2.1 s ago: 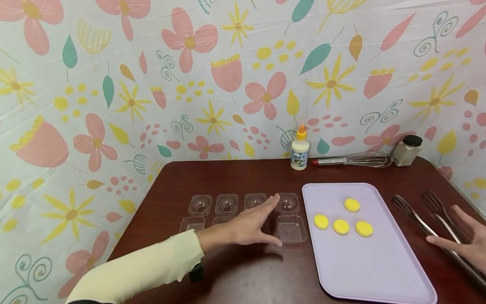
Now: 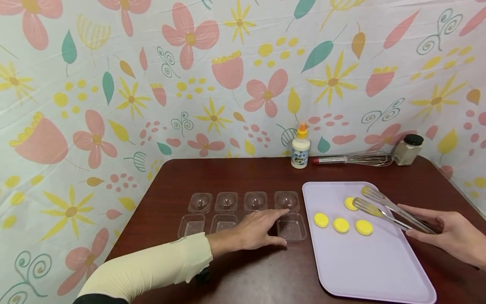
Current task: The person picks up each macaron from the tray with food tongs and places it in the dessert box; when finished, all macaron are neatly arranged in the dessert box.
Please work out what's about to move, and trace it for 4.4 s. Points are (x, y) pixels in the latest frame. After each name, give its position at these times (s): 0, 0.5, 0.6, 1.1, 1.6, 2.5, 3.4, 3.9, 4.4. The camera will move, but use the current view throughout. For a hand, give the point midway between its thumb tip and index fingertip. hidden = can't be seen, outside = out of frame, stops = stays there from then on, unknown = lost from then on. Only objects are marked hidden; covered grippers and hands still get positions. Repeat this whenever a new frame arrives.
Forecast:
metal food tongs: (398, 215) (388, 215) (387, 214) (387, 214) (383, 208) (334, 220) (325, 222) (320, 223) (320, 224)
yellow macaron: (351, 203) (351, 203) (351, 203) (352, 203) (349, 198) (301, 217) (292, 223) (289, 225) (289, 228)
right hand: (410, 220) (401, 222) (400, 222) (400, 221) (398, 214) (349, 224) (335, 225) (328, 226) (329, 227)

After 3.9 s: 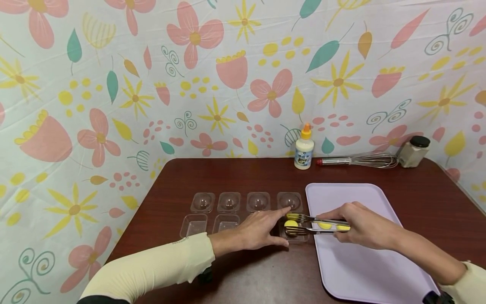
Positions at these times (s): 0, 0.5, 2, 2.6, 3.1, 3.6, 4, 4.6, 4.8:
metal food tongs: (325, 225) (325, 226) (381, 227) (391, 232) (402, 237) (407, 239) stops
left hand: (297, 225) (298, 225) (273, 223) (264, 227) stops
right hand: (332, 228) (332, 229) (392, 232) (402, 238) (418, 245) (421, 246) stops

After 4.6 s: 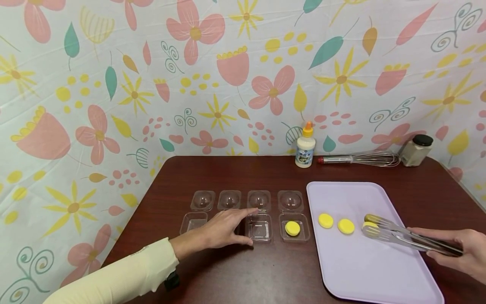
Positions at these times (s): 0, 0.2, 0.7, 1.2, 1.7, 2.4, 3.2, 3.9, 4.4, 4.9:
metal food tongs: (409, 237) (409, 237) (410, 233) (389, 222) (348, 212) (311, 218) (296, 219) (294, 217) (295, 216) (307, 212)
yellow macaron: (371, 229) (370, 229) (370, 225) (349, 214) (311, 212) (274, 222) (260, 225) stops
right hand: (425, 245) (424, 243) (425, 239) (403, 225) (359, 216) (316, 220) (300, 219) (294, 219) (297, 218) (312, 213)

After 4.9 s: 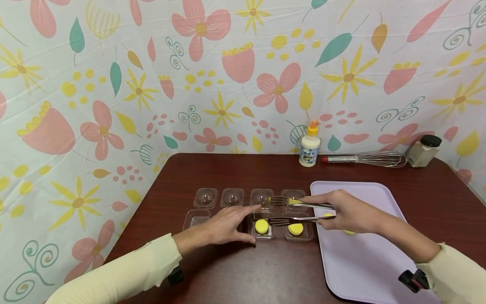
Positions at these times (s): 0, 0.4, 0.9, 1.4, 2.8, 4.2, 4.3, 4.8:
metal food tongs: (311, 212) (336, 208) (368, 213) (387, 225) (392, 233) (386, 220) (382, 218) (338, 210)
yellow macaron: (349, 232) (349, 232) (349, 232) (349, 232) (349, 232) (345, 211) (341, 209) (299, 207)
left hand: (267, 223) (265, 222) (244, 208) (232, 215) (231, 221) stops
right hand: (316, 213) (341, 208) (380, 216) (399, 231) (404, 241) (401, 225) (397, 222) (347, 213)

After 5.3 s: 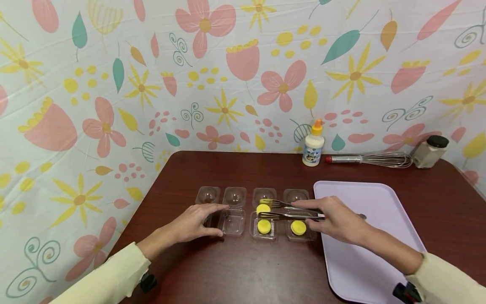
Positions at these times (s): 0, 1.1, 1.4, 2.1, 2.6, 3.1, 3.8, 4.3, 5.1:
metal food tongs: (302, 213) (266, 215) (266, 215) (269, 214) (273, 209) (296, 208) (357, 217) (374, 224) (374, 230)
yellow macaron: (264, 210) (231, 220) stops
left hand: (234, 220) (235, 221) (234, 221) (235, 220) (234, 218) (216, 212) (199, 216) (201, 221) (202, 220)
right hand: (307, 214) (268, 218) (268, 217) (270, 213) (279, 207) (303, 209) (366, 219) (386, 228) (386, 234)

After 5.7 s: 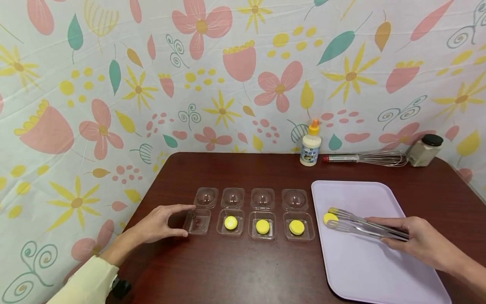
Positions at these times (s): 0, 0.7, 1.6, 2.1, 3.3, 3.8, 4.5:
metal food tongs: (371, 227) (370, 217) (309, 202) (266, 207) (231, 212) (231, 210) (245, 200)
yellow macaron: (330, 220) (328, 209) (267, 201) (225, 209) (199, 219) (202, 223) (202, 223)
right hand: (382, 231) (381, 221) (313, 205) (268, 207) (235, 212) (233, 212) (251, 199)

